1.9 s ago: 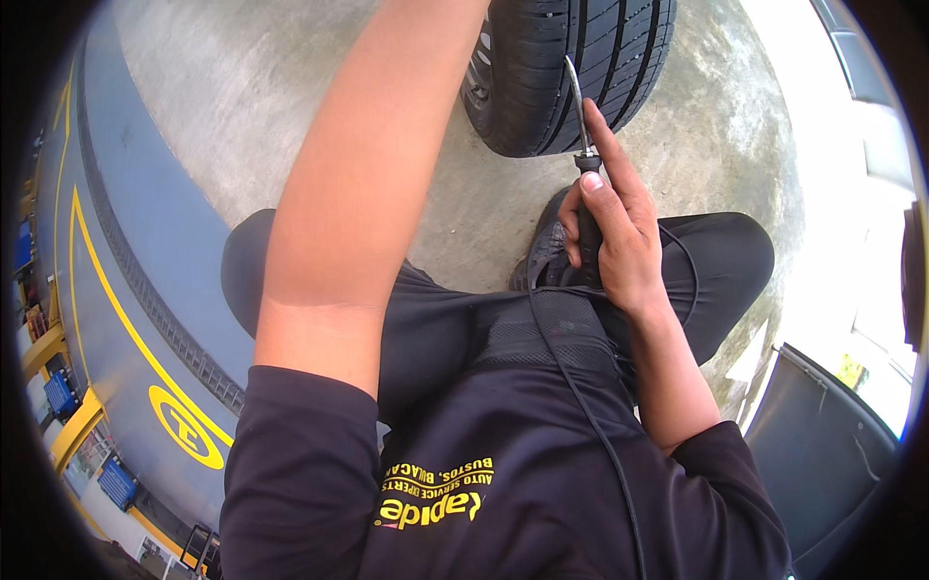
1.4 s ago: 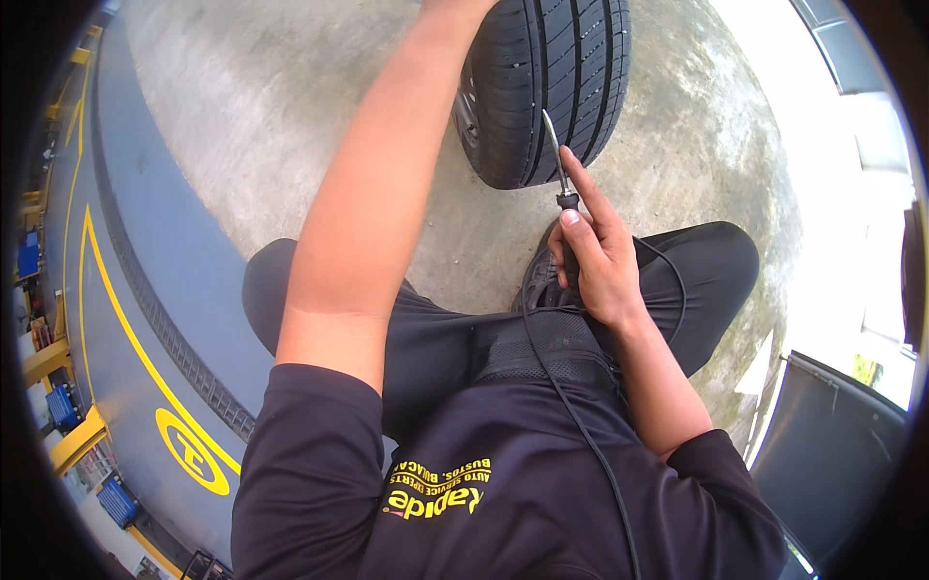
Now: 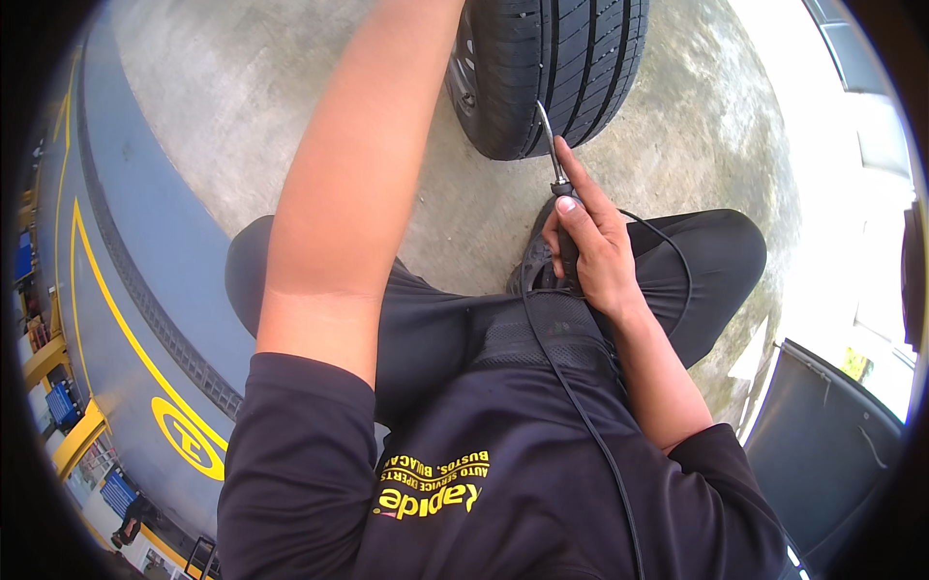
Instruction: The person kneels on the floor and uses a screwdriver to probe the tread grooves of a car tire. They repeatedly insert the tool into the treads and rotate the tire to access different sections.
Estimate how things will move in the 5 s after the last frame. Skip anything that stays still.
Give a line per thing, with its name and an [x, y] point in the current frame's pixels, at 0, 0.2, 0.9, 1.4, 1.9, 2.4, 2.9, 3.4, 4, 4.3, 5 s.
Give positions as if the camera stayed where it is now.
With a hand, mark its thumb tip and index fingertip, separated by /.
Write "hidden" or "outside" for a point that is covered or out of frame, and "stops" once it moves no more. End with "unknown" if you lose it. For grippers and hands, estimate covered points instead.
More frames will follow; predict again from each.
black car tire on wheel: hidden [540, 60] [546, 33] [547, 34] [547, 30] [546, 26] [536, 14] [538, 18] [528, 9] [527, 16] [518, 12]
black-handled screwdriver with bent tip: [562, 194] [557, 202] [577, 219] [569, 161] [566, 192] [547, 213] [548, 180] [543, 174] [535, 189] [539, 151] [544, 164]
right hand: [561, 199]/[557, 145] [555, 206]/[549, 155] [573, 226]/[563, 174] [571, 171]/[560, 113] [568, 201]/[556, 146] [551, 223]/[544, 177] [546, 192]/[538, 139] [542, 182]/[536, 134] [536, 201]/[527, 160] [540, 162]/[533, 112] [543, 173]/[537, 129]

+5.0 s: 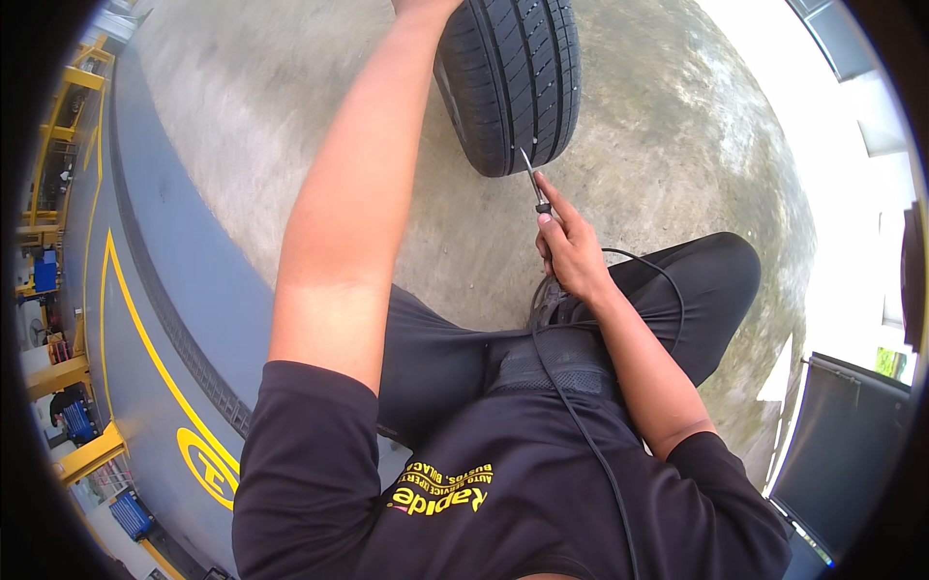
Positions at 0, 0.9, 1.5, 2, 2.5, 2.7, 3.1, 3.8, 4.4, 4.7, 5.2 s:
black car tire on wheel: [511, 75] [508, 71] [518, 66] [504, 50] [484, 26] [491, 20] [485, 14] [478, 21] [442, 43] [431, 49] [399, 62]
black-handled screwdriver with bent tip: [544, 212] [543, 206] [541, 235] [558, 188] [581, 177] [582, 173] [585, 164] [626, 67] [599, 65] [581, 51] [513, 90]
left hand: outside outside outside outside outside outside outside outside outside [389, 6]/outside [313, 71]/[372, 40]
right hand: [543, 220]/[537, 180] [545, 215]/[536, 175] [542, 232]/[532, 200] [555, 194]/[545, 155] [583, 176]/[574, 145] [578, 201]/[566, 174] [585, 162]/[567, 129] [622, 71]/[601, 66] [589, 61]/[580, 66] [556, 43]/[553, 34] [491, 95]/[495, 71]

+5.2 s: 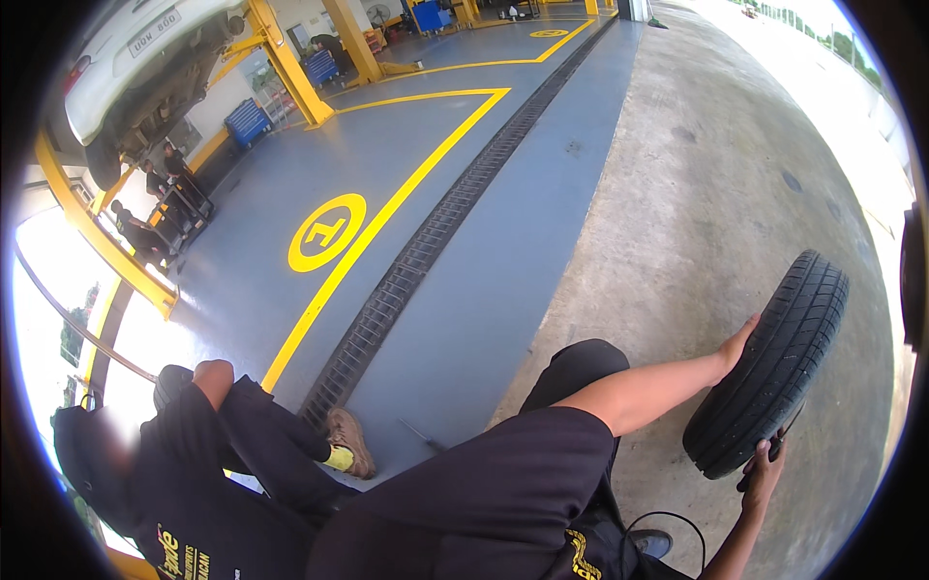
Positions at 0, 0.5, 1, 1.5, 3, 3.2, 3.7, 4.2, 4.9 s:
black car tire on wheel: [772, 365] [749, 390] [775, 375] [783, 374] [781, 380] [778, 378] [775, 380] [779, 375] [766, 360]
black-handled screwdriver with bent tip: [771, 447] [801, 457] [833, 419] [791, 450] [749, 463] [743, 456] [776, 466] [772, 469] [820, 459]
left hand: [758, 312]/[781, 336] [794, 328]/[767, 334] [808, 373]/[823, 316] [808, 324]/[810, 278] [812, 370]/[806, 294] [810, 369]/[807, 295] [811, 369]/[807, 300] [806, 373]/[806, 304] [799, 378]/[808, 311]
right hand: [766, 437]/[778, 427] [804, 444]/[787, 441] [828, 406]/[834, 400] [789, 444]/[782, 435] [751, 456]/[759, 438] [749, 443]/[756, 430] [796, 454]/[798, 439] [780, 457]/[787, 440] [821, 463]/[820, 445]

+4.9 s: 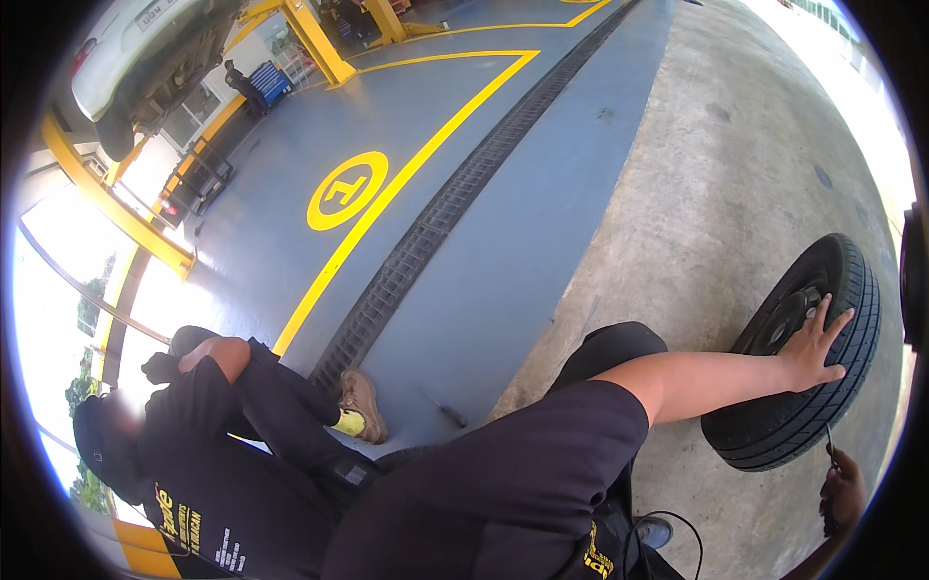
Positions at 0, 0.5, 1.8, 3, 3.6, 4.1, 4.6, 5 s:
black car tire on wheel: [798, 352] [799, 352] [813, 379] [796, 370] [788, 374] [786, 376] [785, 379] [793, 375]
black-handled screwdriver with bent tip: [835, 467] [842, 467] [845, 445] [788, 458] [761, 488] [758, 492] [755, 496] [789, 481]
left hand: [828, 377]/[844, 306] [828, 376]/[844, 305] [869, 365]/[881, 329] [837, 367]/[858, 329] [834, 355]/[854, 315] unknown
right hand: [835, 472]/[837, 451] [841, 471]/[844, 446] [831, 491]/[832, 478] [778, 479]/[786, 458] [755, 490]/[771, 465] [756, 490]/[771, 466] [765, 486]/[770, 462] [792, 472]/[780, 453]

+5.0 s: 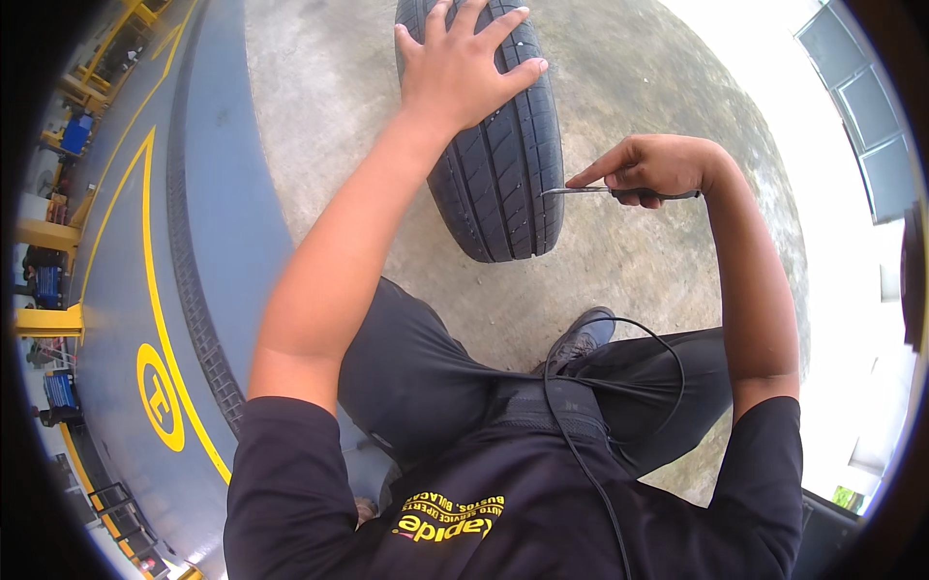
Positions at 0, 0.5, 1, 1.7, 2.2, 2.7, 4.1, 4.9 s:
black car tire on wheel: [489, 123] [492, 128] [495, 121] [505, 139] [505, 158] [507, 160] [504, 152] [498, 148]
black-handled screwdriver with bent tip: [621, 191] [600, 253] [583, 256] [576, 265] [575, 260] [565, 268] [569, 284] [564, 267]
left hand: [534, 66]/[516, 12] [544, 65]/[519, 7] [549, 71]/[540, 17] [562, 35]/outside [562, 30]/outside [567, 35]/outside [560, 17]/outside [551, 11]/outside
right hand: [611, 184]/[575, 186] [593, 231]/[570, 217] [567, 248]/[540, 248] [565, 263]/[564, 220] [560, 259]/[563, 216] [555, 267]/[561, 223] [564, 274]/[564, 238] [551, 265]/[551, 224]

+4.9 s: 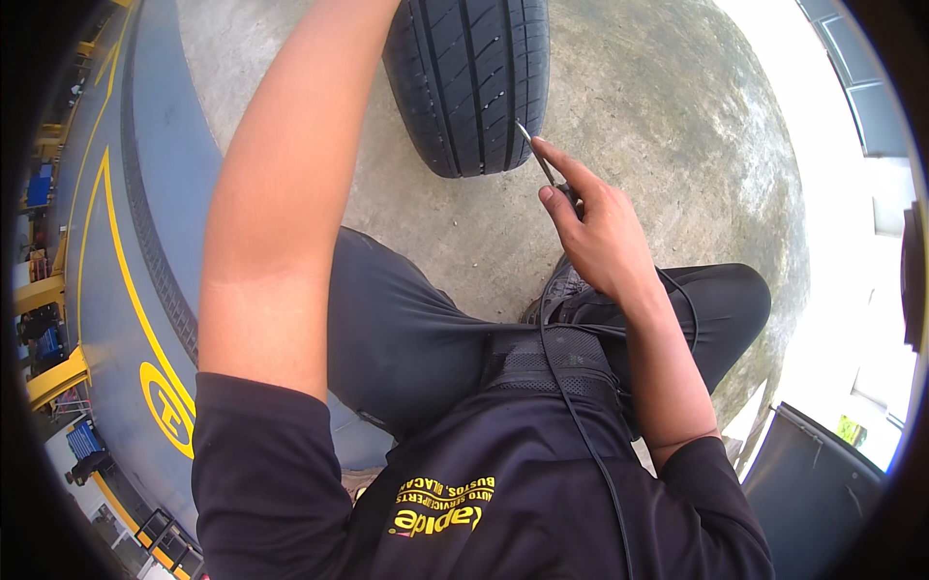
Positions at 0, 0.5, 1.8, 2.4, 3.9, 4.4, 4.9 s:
black-handled screwdriver with bent tip: [563, 194] [582, 185] [539, 195] [565, 199] [527, 196] [553, 163] [530, 169]
right hand: [547, 193]/[542, 146] [565, 189]/[556, 147] [531, 163]/[527, 132] [552, 172]/[543, 137] [513, 192]/[510, 156] [545, 144]/[541, 108] [520, 161]/[525, 120]

